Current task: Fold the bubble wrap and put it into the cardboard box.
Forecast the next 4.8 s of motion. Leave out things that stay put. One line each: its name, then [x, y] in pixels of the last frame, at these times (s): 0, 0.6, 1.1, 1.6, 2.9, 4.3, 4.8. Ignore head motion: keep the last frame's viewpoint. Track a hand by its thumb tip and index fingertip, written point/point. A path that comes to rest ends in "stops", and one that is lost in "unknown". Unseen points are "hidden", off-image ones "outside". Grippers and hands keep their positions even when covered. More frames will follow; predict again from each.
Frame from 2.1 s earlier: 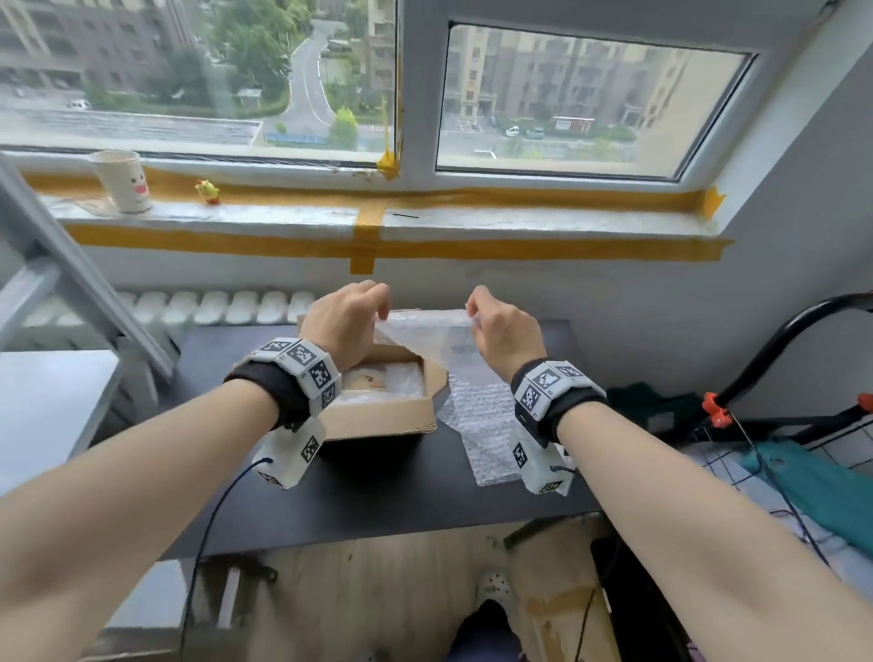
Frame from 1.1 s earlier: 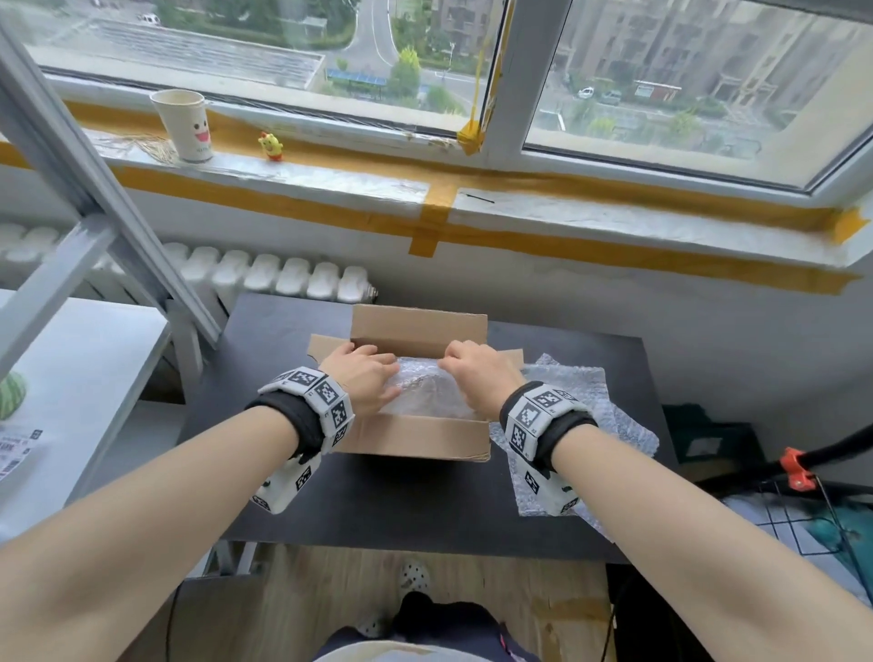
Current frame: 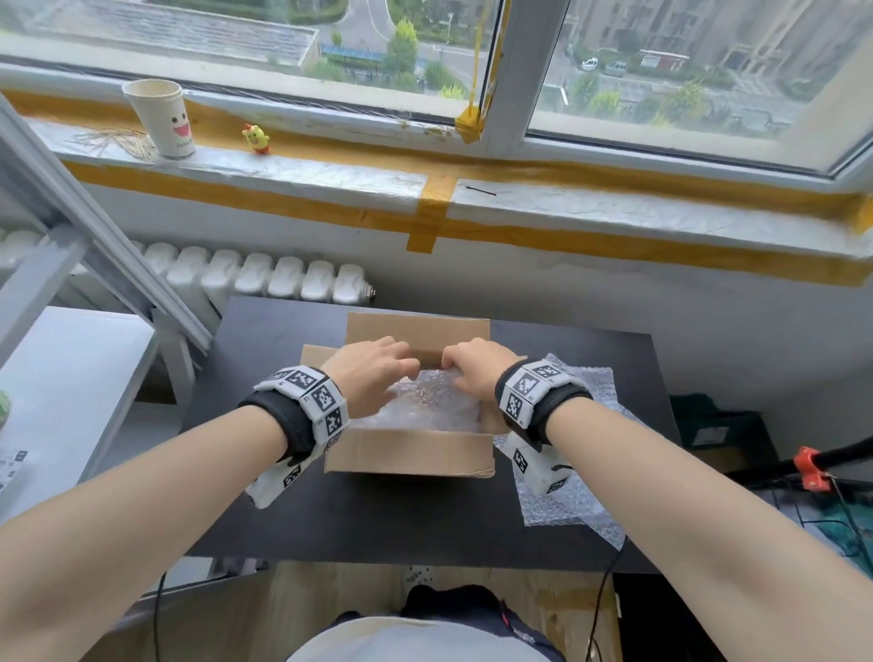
bubble wrap sheet: [426, 390] [419, 385] [423, 383] [422, 387] [420, 385] [411, 379] [411, 379]
bubble wrap sheet: [580, 389] [580, 389] [580, 389] [580, 389] [580, 389] [563, 432] [576, 431]
left hand: [400, 389]/[413, 375] [390, 396]/[412, 377] [384, 394]/[382, 391] [407, 408]/[407, 387] [390, 382]/[390, 373] [542, 468]/[540, 437] [535, 444]/[551, 441]
right hand: [459, 374]/[445, 367] [457, 397]/[429, 396] [477, 381]/[460, 381] [460, 402]/[448, 370] [450, 402]/[446, 367] [612, 474]/[593, 425] [621, 443]/[618, 443]

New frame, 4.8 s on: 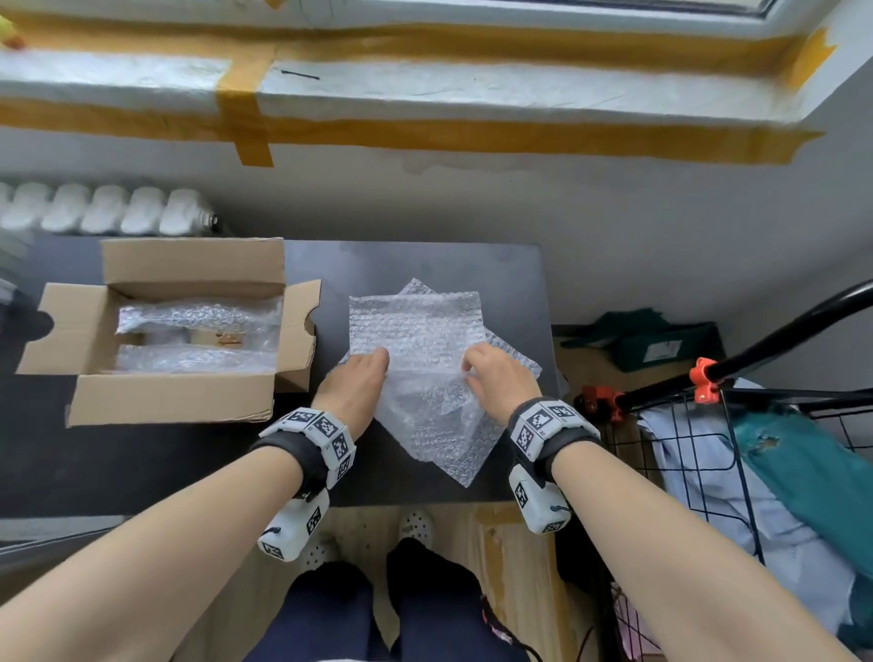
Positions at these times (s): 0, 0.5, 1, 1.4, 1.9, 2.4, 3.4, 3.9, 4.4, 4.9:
bubble wrap sheet: [420, 362] [427, 298] [220, 239] [164, 294] [166, 305] [176, 296] [155, 334] [183, 332] [182, 332] [164, 337]
left hand: [364, 379]/[378, 375] [366, 294]/[378, 292] [135, 264]/[152, 228] [98, 326]/[120, 306] [137, 336]/[166, 333] [168, 335]/[205, 300] [129, 335]/[156, 333] [176, 347]/[193, 309] [161, 349]/[189, 317] [147, 360]/[172, 323]
right hand: [468, 371]/[467, 371] [494, 291]/[488, 291] [289, 267]/[295, 249] [233, 323]/[235, 300] [220, 343]/[218, 314] [227, 264]/[216, 234] [212, 348]/[211, 306] [221, 352]/[235, 306] [232, 354]/[239, 307] [251, 368]/[252, 318]

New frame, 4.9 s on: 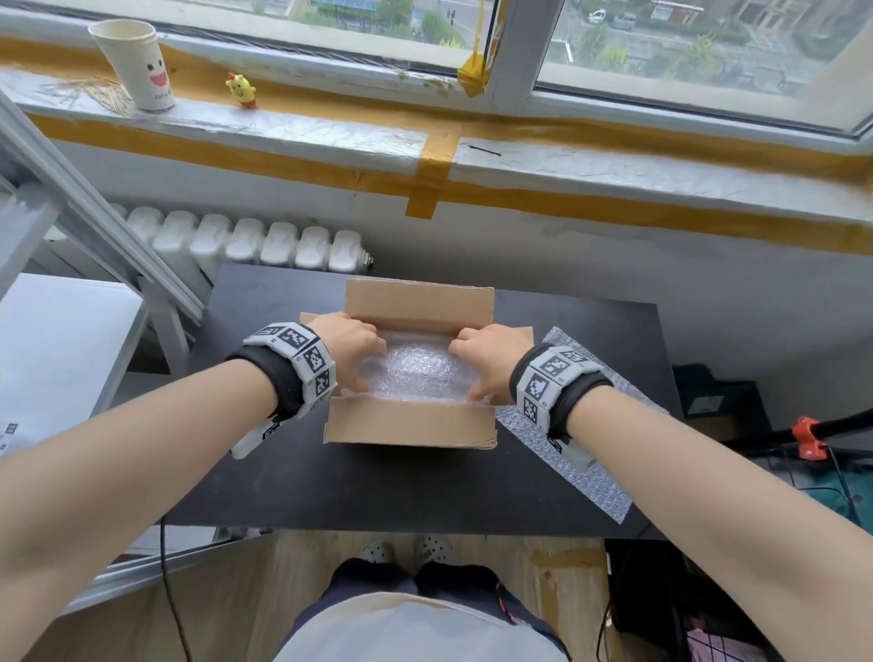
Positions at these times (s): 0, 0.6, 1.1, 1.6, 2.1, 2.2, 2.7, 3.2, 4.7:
bubble wrap sheet: [580, 444] [580, 444] [580, 444] [580, 444] [580, 444] [580, 444] [580, 444] [580, 444] [617, 394]
left hand: [374, 385]/[383, 353] [352, 381]/[365, 356] [351, 390]/[356, 360] [359, 390]/[374, 354] [358, 387]/[351, 391] [361, 385]/[350, 390] [408, 339]/[412, 331] [542, 336]/[540, 325] [573, 417]/[580, 403]
right hand: [467, 399]/[459, 355] [476, 395]/[461, 354] [473, 395]/[474, 357] [471, 393]/[462, 357] [481, 383]/[476, 391] [483, 381]/[476, 393] [464, 368]/[456, 344] [593, 358]/[579, 331] [653, 383]/[642, 380]

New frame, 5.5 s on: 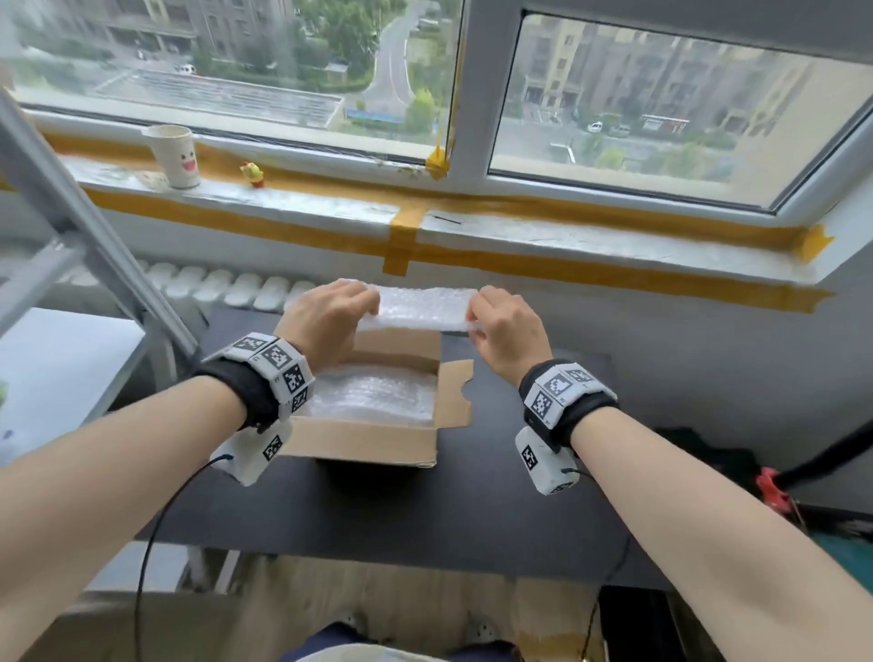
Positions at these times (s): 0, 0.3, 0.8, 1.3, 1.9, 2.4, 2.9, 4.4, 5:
bubble wrap sheet: [420, 308] [360, 360] [364, 375] [368, 378] [372, 387] [372, 392] [367, 392] [369, 394] [371, 382]
left hand: [341, 316]/[365, 318] [281, 389]/[304, 394] [311, 406]/[314, 412] [325, 396]/[324, 398] [340, 410]/[364, 368] [336, 403]/[351, 375] [321, 411]/[334, 374] [335, 407]/[372, 405] [292, 376]/[306, 361]
right hand: [486, 337]/[477, 332] [438, 417]/[416, 402] [418, 413]/[423, 429] [411, 396]/[405, 392] [400, 415]/[390, 363] [407, 392]/[407, 366] [398, 417]/[408, 375] [399, 412]/[380, 398] [419, 386]/[422, 350]

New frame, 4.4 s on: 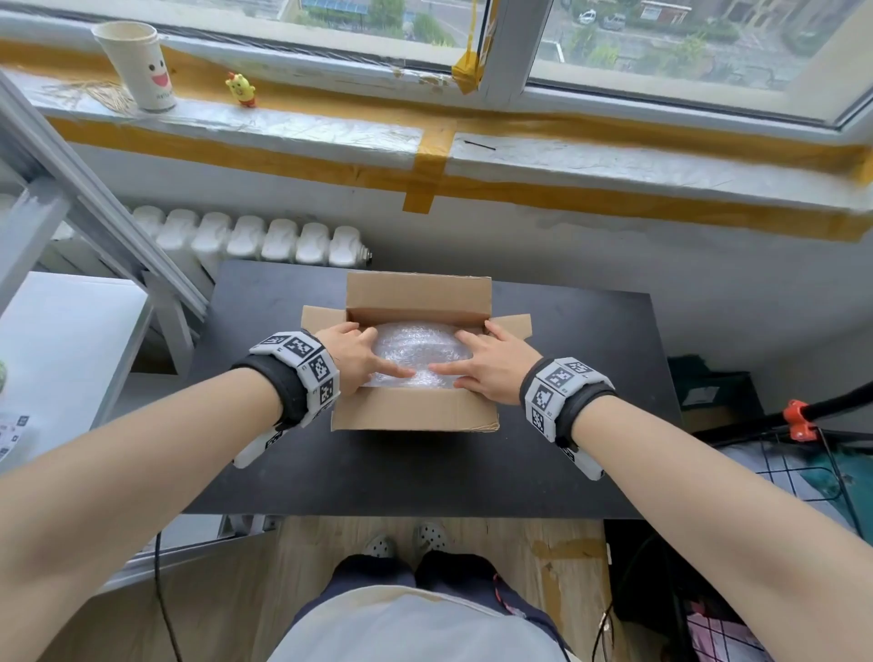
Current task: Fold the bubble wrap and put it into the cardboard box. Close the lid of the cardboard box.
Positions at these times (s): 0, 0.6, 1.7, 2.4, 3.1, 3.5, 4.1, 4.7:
left hand: [383, 372]/[422, 368] [337, 343]/[348, 325] [383, 385]/[373, 382] [361, 356]/[361, 334] [364, 357]/[380, 262] [370, 357]/[381, 276] [390, 372]/[398, 324] [388, 380]/[401, 332]
right hand: [453, 374]/[428, 358] [478, 348]/[477, 307] [435, 399]/[460, 349] [452, 368]/[471, 343] [445, 368]/[447, 271] [441, 368]/[441, 271] [428, 390]/[432, 329] [425, 384]/[433, 329]

